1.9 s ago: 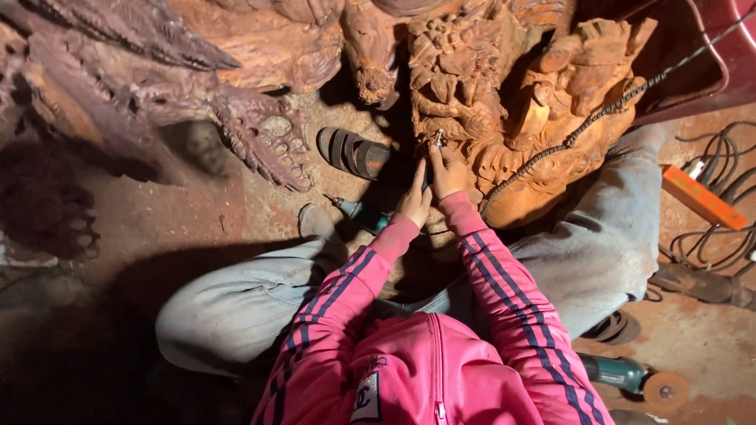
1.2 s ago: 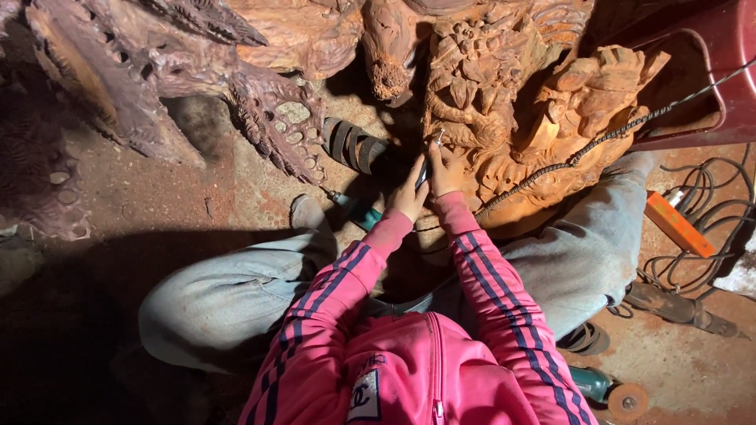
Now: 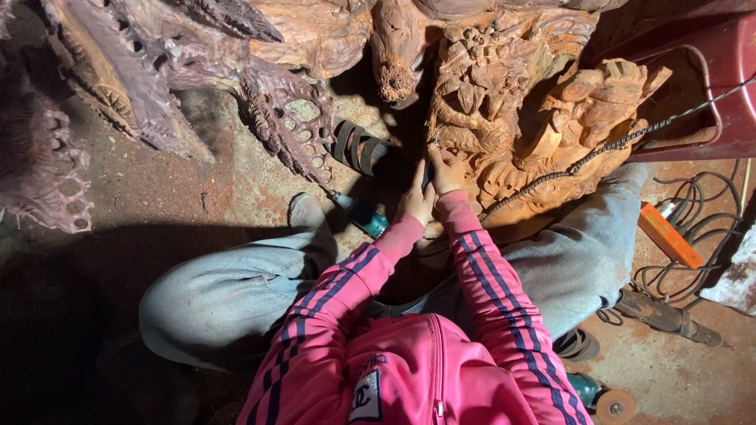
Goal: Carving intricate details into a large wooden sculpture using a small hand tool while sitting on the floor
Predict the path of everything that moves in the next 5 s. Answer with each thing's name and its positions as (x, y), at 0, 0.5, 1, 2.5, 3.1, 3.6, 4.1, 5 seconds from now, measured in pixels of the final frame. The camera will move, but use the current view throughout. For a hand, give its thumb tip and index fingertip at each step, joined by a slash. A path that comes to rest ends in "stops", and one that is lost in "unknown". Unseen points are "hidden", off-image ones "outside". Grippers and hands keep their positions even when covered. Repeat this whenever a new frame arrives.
pen-style rotary carving tool with flexible shaft: (429, 166) (432, 165) (426, 168) (426, 161) (412, 160) stops
left hand: (431, 186)/(422, 161) (433, 184)/(426, 160) (430, 182)/(421, 160) (427, 178)/(423, 151) (411, 171)/(406, 151) (412, 176)/(406, 154) (412, 176)/(404, 154) (410, 177)/(400, 157)
right hand: (430, 146)/(430, 164) (434, 146)/(434, 164) (429, 146)/(429, 164) (432, 140)/(428, 159) (420, 144)/(419, 159) (411, 143)/(407, 157) (415, 142)/(415, 159) (423, 144)/(425, 168)

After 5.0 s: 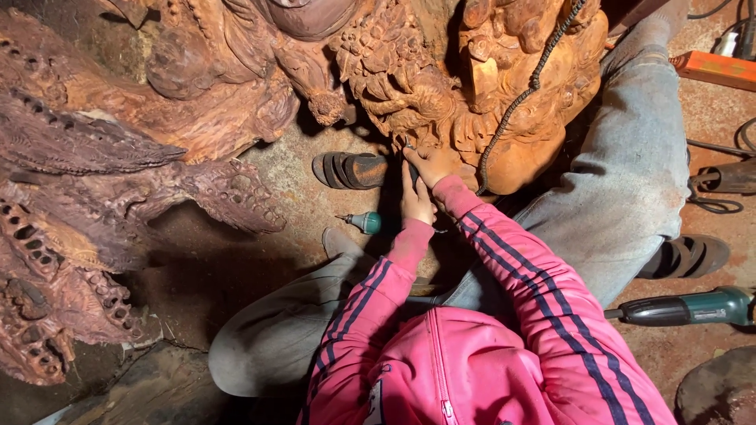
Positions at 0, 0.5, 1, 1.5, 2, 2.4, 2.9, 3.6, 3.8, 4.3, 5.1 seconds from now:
pen-style rotary carving tool with flexible shaft: (412, 170) (421, 171) (426, 169) (426, 165) (426, 173) (431, 177) (433, 179) (430, 184) stops
left hand: (418, 180)/(405, 165) (426, 181)/(415, 165) (434, 187)/(419, 167) (435, 188)/(419, 168) (434, 189)/(420, 171) (440, 191)/(426, 171) (439, 192)/(427, 172) (432, 196)/(423, 176) (431, 198)/(422, 179) (434, 200)/(422, 183) (428, 197)/(420, 185)
right hand: (407, 148)/(419, 169) (414, 152)/(425, 171) (419, 155)/(429, 171) (423, 157)/(432, 170) (421, 159)/(431, 171) (429, 158)/(438, 170) (428, 163)/(440, 174) (427, 167)/(435, 174) (425, 170)/(435, 173) (422, 176)/(437, 179) (422, 174)/(435, 180)

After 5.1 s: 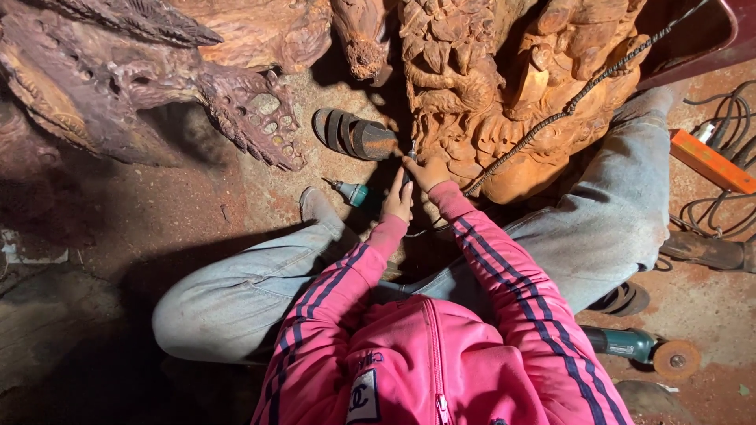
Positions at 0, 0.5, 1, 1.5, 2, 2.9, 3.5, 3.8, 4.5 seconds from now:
pen-style rotary carving tool with flexible shaft: (406, 176) (407, 178) (404, 176) (404, 172) (404, 161) stops
left hand: (408, 184)/(401, 172) (409, 187)/(401, 173) (406, 186)/(400, 169) (408, 181)/(402, 163) (406, 171)/(402, 151) (407, 170)/(408, 147) (398, 167)/(399, 145) (398, 167)/(398, 144) (401, 172)/(394, 152)
right hand: (405, 161)/(414, 170) (403, 160)/(413, 166) (404, 162)/(413, 169) (404, 155)/(408, 168) (405, 146)/(406, 160) (405, 139)/(403, 146) (396, 139)/(396, 146) (396, 139)/(396, 147) (403, 143)/(408, 160)

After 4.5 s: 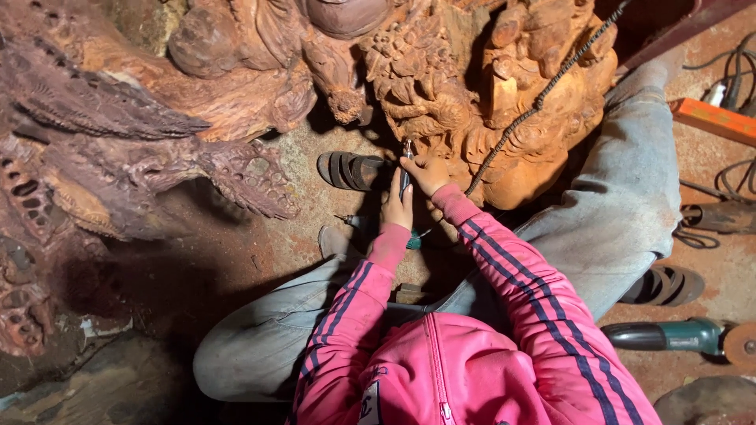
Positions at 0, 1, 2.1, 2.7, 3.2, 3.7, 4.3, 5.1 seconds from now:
pen-style rotary carving tool with flexible shaft: (404, 175) (421, 175) stops
left hand: (408, 187)/(398, 170) (425, 197)/(413, 171) (414, 190)/(415, 165) stops
right hand: (403, 160)/(412, 175) (414, 162)/(423, 176) (417, 158)/(419, 176) stops

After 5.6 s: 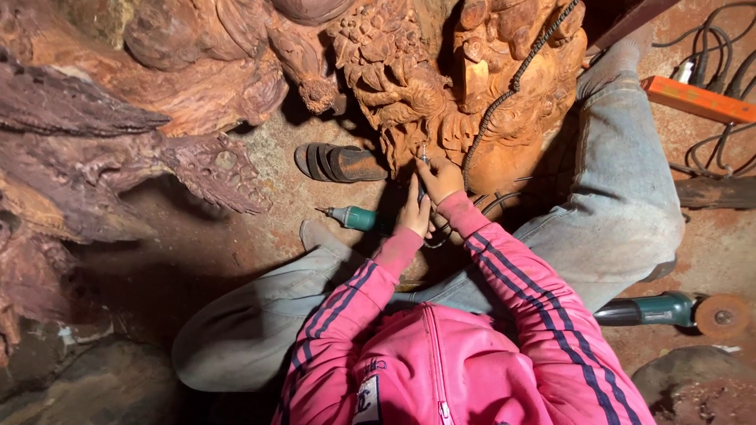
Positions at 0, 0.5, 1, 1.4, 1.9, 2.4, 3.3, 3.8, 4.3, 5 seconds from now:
right hand: (418, 160)/(427, 173) (425, 162)/(431, 172) (431, 162)/(432, 170) (431, 161)/(432, 171) (430, 160)/(430, 172) (428, 157)/(428, 171) (433, 154)/(435, 170) (425, 154)/(430, 171) stops

